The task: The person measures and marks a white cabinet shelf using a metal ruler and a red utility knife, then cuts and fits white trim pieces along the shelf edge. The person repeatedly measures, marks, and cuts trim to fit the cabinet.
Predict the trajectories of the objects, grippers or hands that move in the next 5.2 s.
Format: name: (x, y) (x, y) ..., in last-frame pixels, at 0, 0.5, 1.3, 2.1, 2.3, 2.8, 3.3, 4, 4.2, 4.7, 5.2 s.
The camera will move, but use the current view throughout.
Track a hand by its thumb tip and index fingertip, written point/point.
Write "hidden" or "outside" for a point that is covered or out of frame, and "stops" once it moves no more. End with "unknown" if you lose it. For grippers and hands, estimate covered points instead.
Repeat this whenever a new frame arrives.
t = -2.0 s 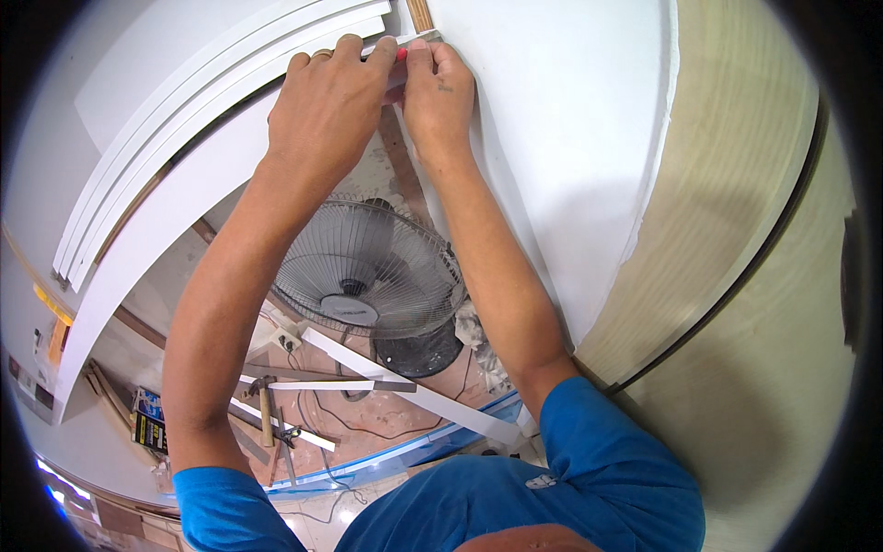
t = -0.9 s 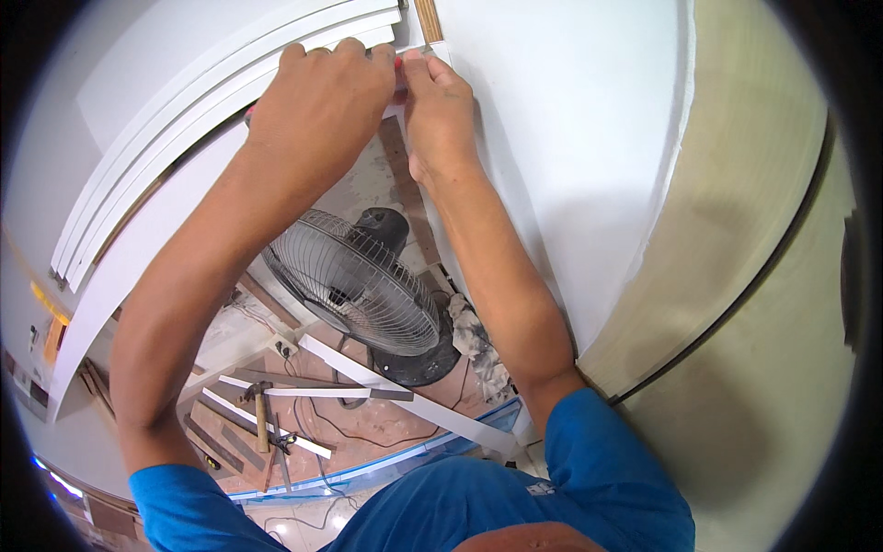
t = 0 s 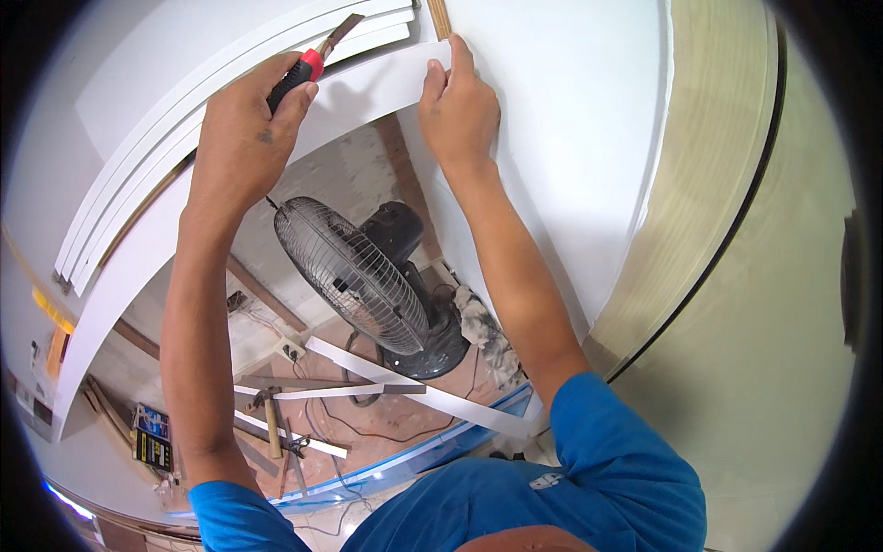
red and black utility knife: (308, 66) (188, 296) (252, 436) (240, 257) (326, 69) (378, 39) (383, 34) (390, 33) (384, 36) (380, 42) (389, 29)
left hand: (313, 86)/(294, 57) (196, 313)/(197, 284) (257, 439)/(260, 430) (242, 274)/(245, 248) (323, 81)/(311, 69) (372, 47)/(361, 37) (371, 40)/(365, 32) (384, 34)/(365, 37) (371, 42)/(365, 34) (394, 35)/(369, 36) (391, 39)/(372, 30)
right hand: (432, 67)/(459, 43) (449, 33)/(458, 44) (452, 61)/(459, 38) (418, 130)/(414, 107) (359, 140)/(351, 87) (376, 111)/(399, 48) (370, 111)/(400, 49) (371, 114)/(403, 50) (374, 113)/(400, 50) (373, 115)/(405, 46) (431, 126)/(456, 80)

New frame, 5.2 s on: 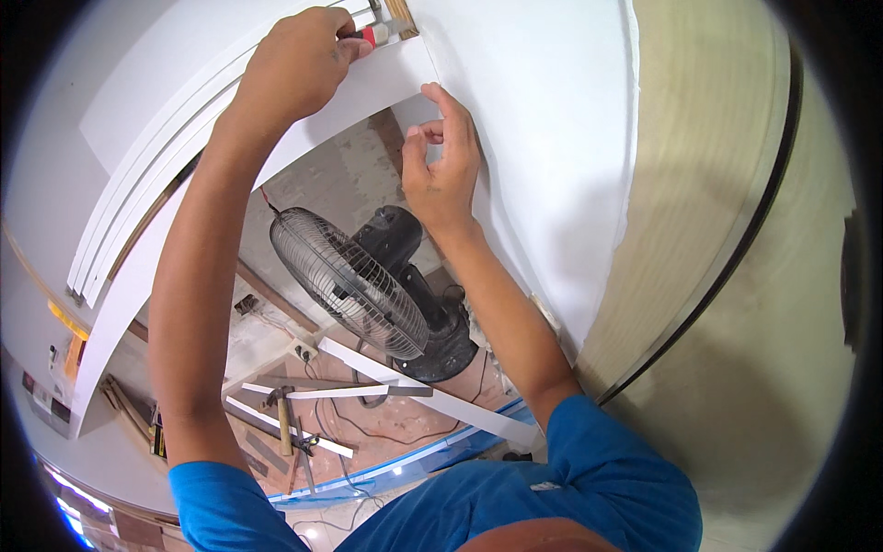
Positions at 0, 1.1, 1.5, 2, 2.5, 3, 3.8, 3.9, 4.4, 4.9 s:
red and black utility knife: (363, 36) (338, 32) (360, 39) (357, 44) (346, 44) (367, 36) (367, 39) (368, 37) (352, 44) (356, 38)
left hand: (364, 47)/(346, 39) (336, 40)/(326, 28) (353, 50)/(345, 35) (347, 53)/(342, 42) (342, 49)/(334, 41) (359, 45)/(348, 40) (356, 47)/(349, 38) (357, 48)/(350, 39) (341, 51)/(333, 42) (346, 47)/(337, 42)
right hand: (414, 134)/(436, 83) (391, 86)/(419, 48) (395, 101)/(430, 66) (399, 90)/(430, 56) (402, 95)/(429, 57) (403, 98)/(430, 61) (404, 95)/(433, 57) (404, 95)/(432, 58) stops

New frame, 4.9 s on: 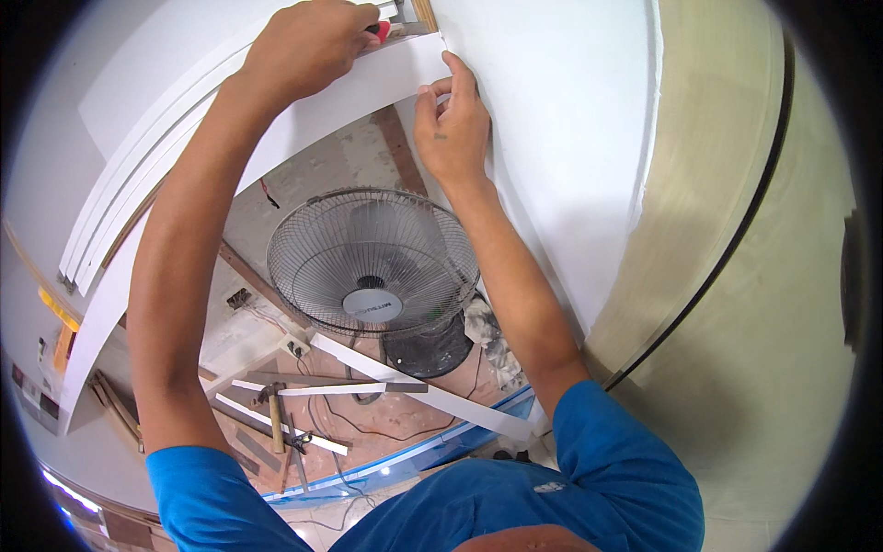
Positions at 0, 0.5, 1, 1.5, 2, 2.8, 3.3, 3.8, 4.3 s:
red and black utility knife: (379, 29) (387, 29) (292, 53) (208, 290) (272, 437) (313, 442) (324, 447) (329, 452) (338, 460)
left hand: (370, 37)/(359, 32) (380, 38)/(367, 32) (291, 65)/(282, 53) (208, 305)/(203, 287) (269, 439)/(271, 432) (313, 444)/(312, 438) (324, 450)/(325, 446) (328, 454)/(329, 450) (338, 459)/(340, 456)
right hand: (425, 94)/(448, 61) (426, 86)/(454, 52) (422, 80)/(444, 45) (444, 58)/(455, 32) (466, 48)/(470, 51) (473, 40)/(474, 40) (465, 31)/(472, 32) (475, 87)/(469, 65) (459, 94)/(445, 43)

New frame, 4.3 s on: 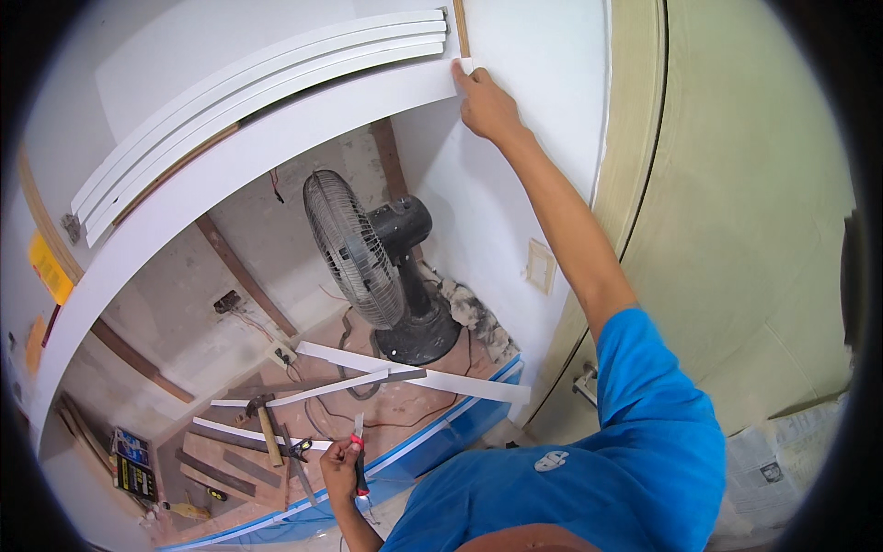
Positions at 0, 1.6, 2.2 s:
red and black utility knife: (357, 447) (394, 490) (417, 55)
left hand: (358, 445)/(357, 443) (398, 489)/(393, 485) (415, 69)/(409, 44)

